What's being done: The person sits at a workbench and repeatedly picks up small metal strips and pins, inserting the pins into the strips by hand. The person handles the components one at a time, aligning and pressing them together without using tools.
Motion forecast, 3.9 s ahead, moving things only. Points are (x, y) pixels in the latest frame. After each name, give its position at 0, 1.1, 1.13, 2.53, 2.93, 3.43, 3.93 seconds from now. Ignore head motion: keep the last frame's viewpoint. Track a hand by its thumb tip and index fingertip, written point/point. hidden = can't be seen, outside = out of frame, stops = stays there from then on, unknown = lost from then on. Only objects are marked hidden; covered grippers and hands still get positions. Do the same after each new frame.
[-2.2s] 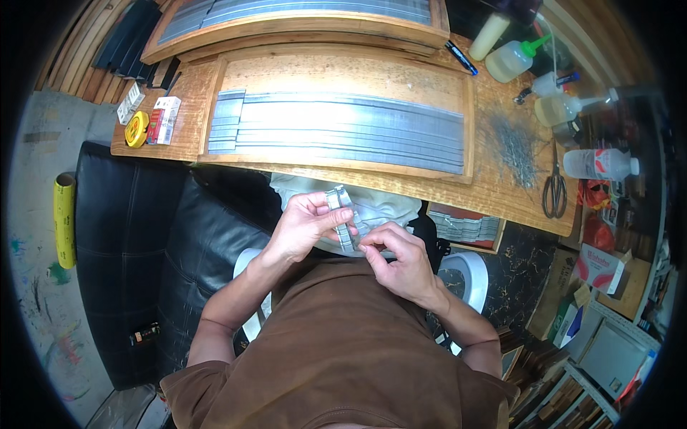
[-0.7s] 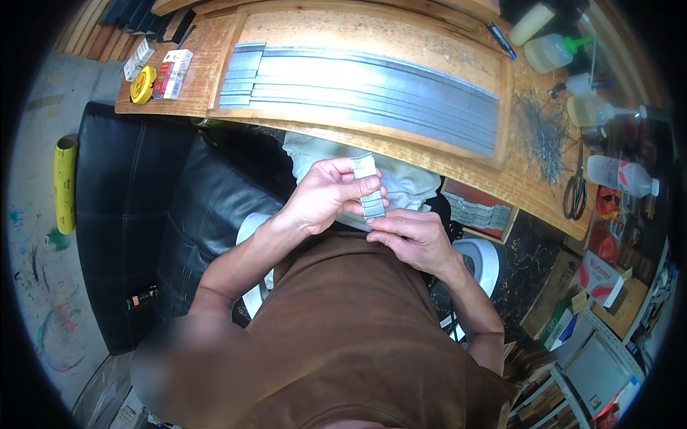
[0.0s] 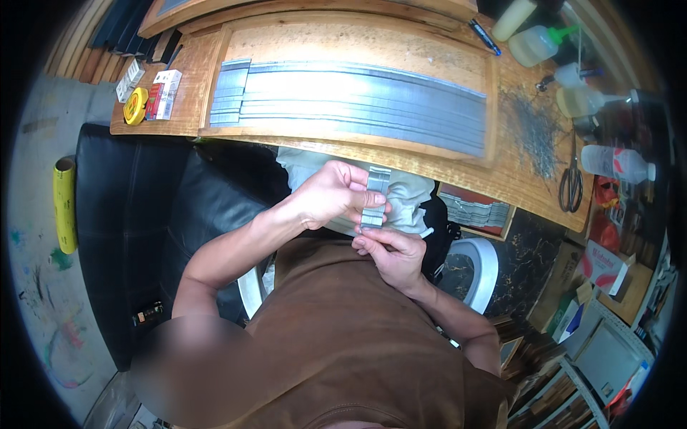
bundle of thin metal pins: (376, 197) (378, 193) (381, 191) (365, 205) (364, 174) (364, 163) (365, 208)
left hand: (383, 199)/(389, 195) (384, 206)/(392, 191) (384, 201)/(394, 184) (362, 200)/(383, 193) (366, 179)/(379, 171) (373, 168)/(386, 157) (375, 201)/(381, 203)
right hand: (359, 240)/(358, 232) (397, 197)/(398, 167) (390, 195)/(392, 165) (373, 208)/(372, 191) (370, 181)/(367, 163) (371, 166)/(367, 149) (372, 188)/(364, 191)

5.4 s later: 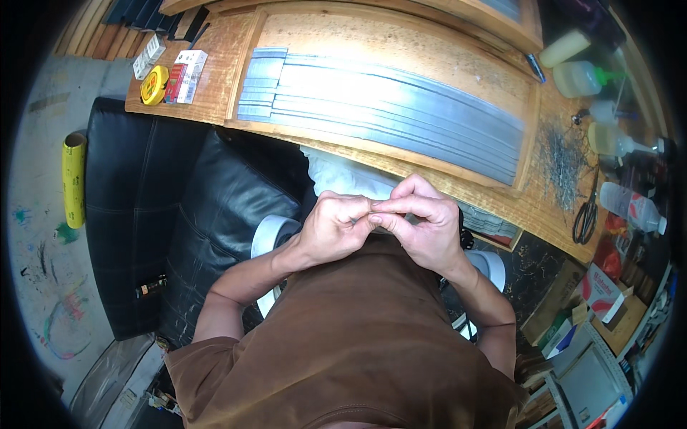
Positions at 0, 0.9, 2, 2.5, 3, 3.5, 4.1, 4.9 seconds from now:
bundle of thin metal pins: (371, 212) (369, 210) (361, 187) (355, 180) (346, 192) (346, 205) (348, 197) (366, 215)
left hand: (380, 215)/(373, 219) (379, 215)/(383, 208) (365, 190)/(371, 178) (367, 188)/(372, 172) (358, 198)/(363, 184) (360, 207)/(362, 196) (361, 202)/(363, 188) (291, 231)/(376, 202)
right hand: (375, 218)/(375, 205) (374, 216)/(375, 204) (363, 191)/(360, 178) (361, 181)/(357, 164) (361, 216)/(386, 205) (370, 209)/(393, 208) (365, 213)/(389, 212) (374, 222)/(374, 222)

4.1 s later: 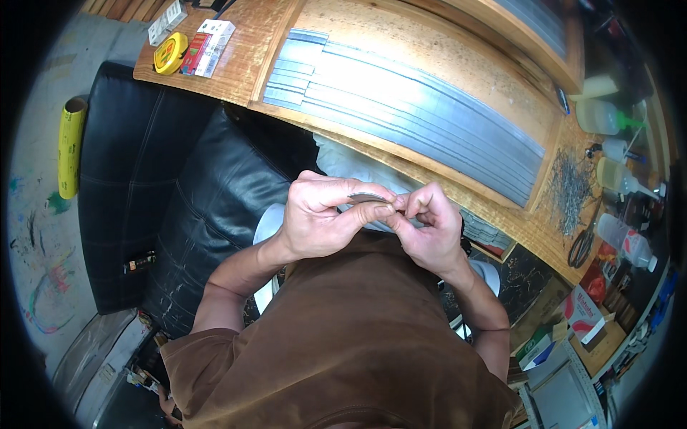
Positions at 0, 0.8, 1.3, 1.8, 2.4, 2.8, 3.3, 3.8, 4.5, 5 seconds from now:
bundle of thin metal pins: (371, 199) (391, 220) (393, 209) (390, 206) (397, 211) (402, 220) (399, 211) (399, 213) (399, 216) (403, 207)
left hand: (388, 207)/(392, 193) (328, 236)/(403, 209) (396, 221)/(409, 200) (395, 216)/(404, 202) (397, 223)/(408, 209) (382, 215)/(414, 208) (395, 217)/(409, 206) (394, 216)/(404, 207) (393, 219)/(404, 211) (389, 210)/(406, 191)
right hand: (383, 216)/(408, 218) (391, 226)/(393, 227) (391, 228)/(390, 227) (390, 227)/(391, 228) (391, 228)/(421, 237) (394, 225)/(426, 235) (395, 227)/(423, 232) (398, 231)/(419, 233) (400, 232)/(418, 235) (406, 224)/(422, 230)

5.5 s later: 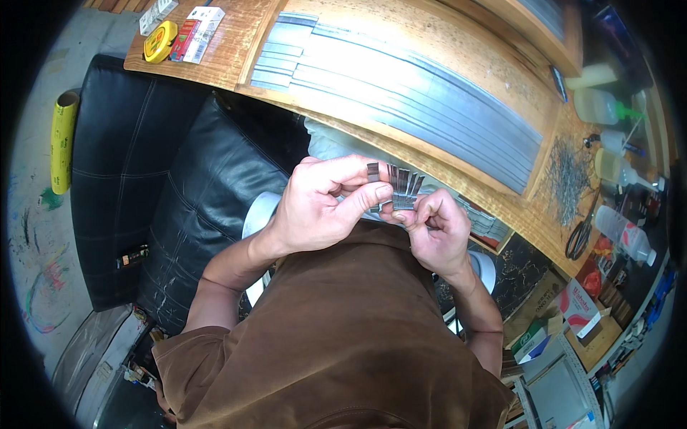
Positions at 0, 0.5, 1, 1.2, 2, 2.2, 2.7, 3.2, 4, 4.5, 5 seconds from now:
bundle of thin metal pins: (395, 187) (390, 186) (378, 180) (382, 182) (396, 185) (397, 190) (406, 208) (409, 200) (407, 205) (390, 209) (389, 196)
left hand: (389, 193)/(389, 179) (381, 184)/(383, 180) (388, 181)/(396, 167) (391, 182)/(399, 169) (398, 186)/(404, 174) (400, 194)/(407, 182) (413, 213)/(417, 204) (420, 204)/(422, 199) (419, 206)/(426, 202) (304, 141)/(407, 200) (378, 179)/(407, 182)
right hand: (402, 208)/(418, 217) (406, 208)/(423, 217) (482, 203)/(493, 222) (567, 210)/(568, 222) (410, 217)/(419, 224) (403, 222)/(415, 227) (391, 254)/(392, 243) (385, 239)/(384, 230) (383, 239)/(383, 232) (382, 231)/(377, 226) (380, 218)/(374, 216)

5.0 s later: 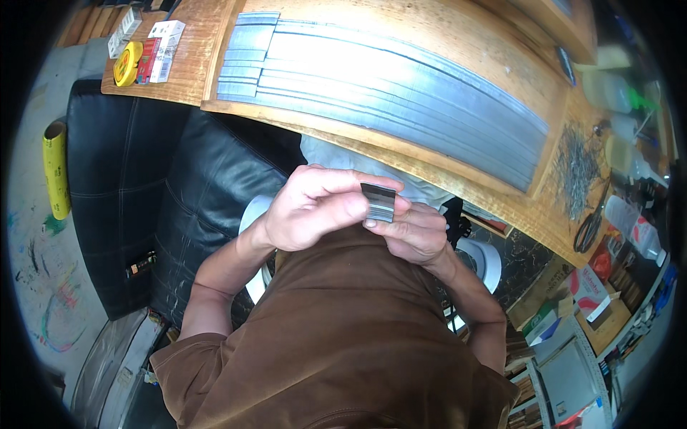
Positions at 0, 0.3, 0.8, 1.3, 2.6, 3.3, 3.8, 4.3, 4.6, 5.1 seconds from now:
bundle of thin metal pins: (378, 203) (372, 196) (368, 198) (370, 196) (368, 188) (391, 186) (388, 185) (385, 183) (385, 196) (389, 227)
left hand: (357, 197)/(396, 188) (378, 200)/(386, 191) (376, 205)/(386, 190) (376, 204)/(387, 189) (379, 187)/(384, 179) (402, 187)/(407, 175) (398, 185)/(399, 179) (395, 186)/(398, 171) (393, 196)/(402, 184) (296, 210)/(400, 215)
right hand: (373, 221)/(366, 221) (374, 223)/(368, 221) (383, 221)/(405, 228) (387, 225)/(404, 228) (399, 219)/(410, 212) (563, 202)/(569, 203) (423, 219)/(433, 211) (402, 221)/(410, 214) (394, 245)/(388, 237) (384, 239)/(375, 239)

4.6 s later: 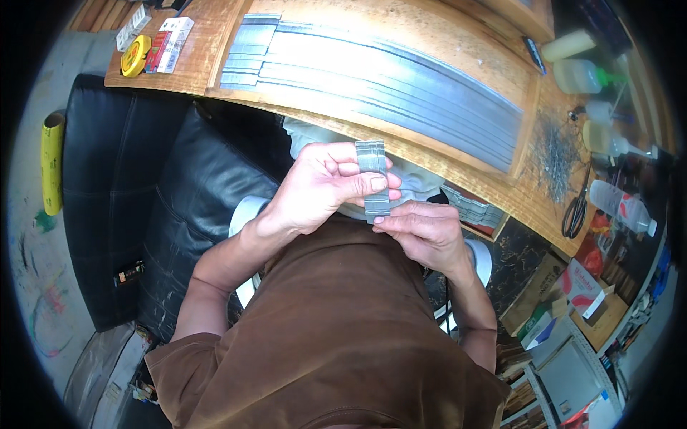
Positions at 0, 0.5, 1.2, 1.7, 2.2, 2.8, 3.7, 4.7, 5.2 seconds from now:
bundle of thin metal pins: (374, 181) (379, 205) (378, 206) (367, 201) (365, 192) (368, 198) stops
left hand: (381, 177)/(389, 167) (293, 170)/(388, 193) (307, 167)/(388, 192) (334, 211)/(379, 184) (371, 198)/(383, 178) (373, 205)/(381, 190) (374, 213)/(383, 195) (367, 200)/(383, 187) (298, 160)/(386, 190)
right hand: (384, 232)/(378, 222) (374, 226)/(365, 222) (376, 221)/(368, 216) (374, 220)/(373, 211) (377, 218)/(365, 210) (373, 217)/(402, 222) (377, 214)/(399, 225) (375, 218)/(399, 222) (373, 218)/(400, 222)

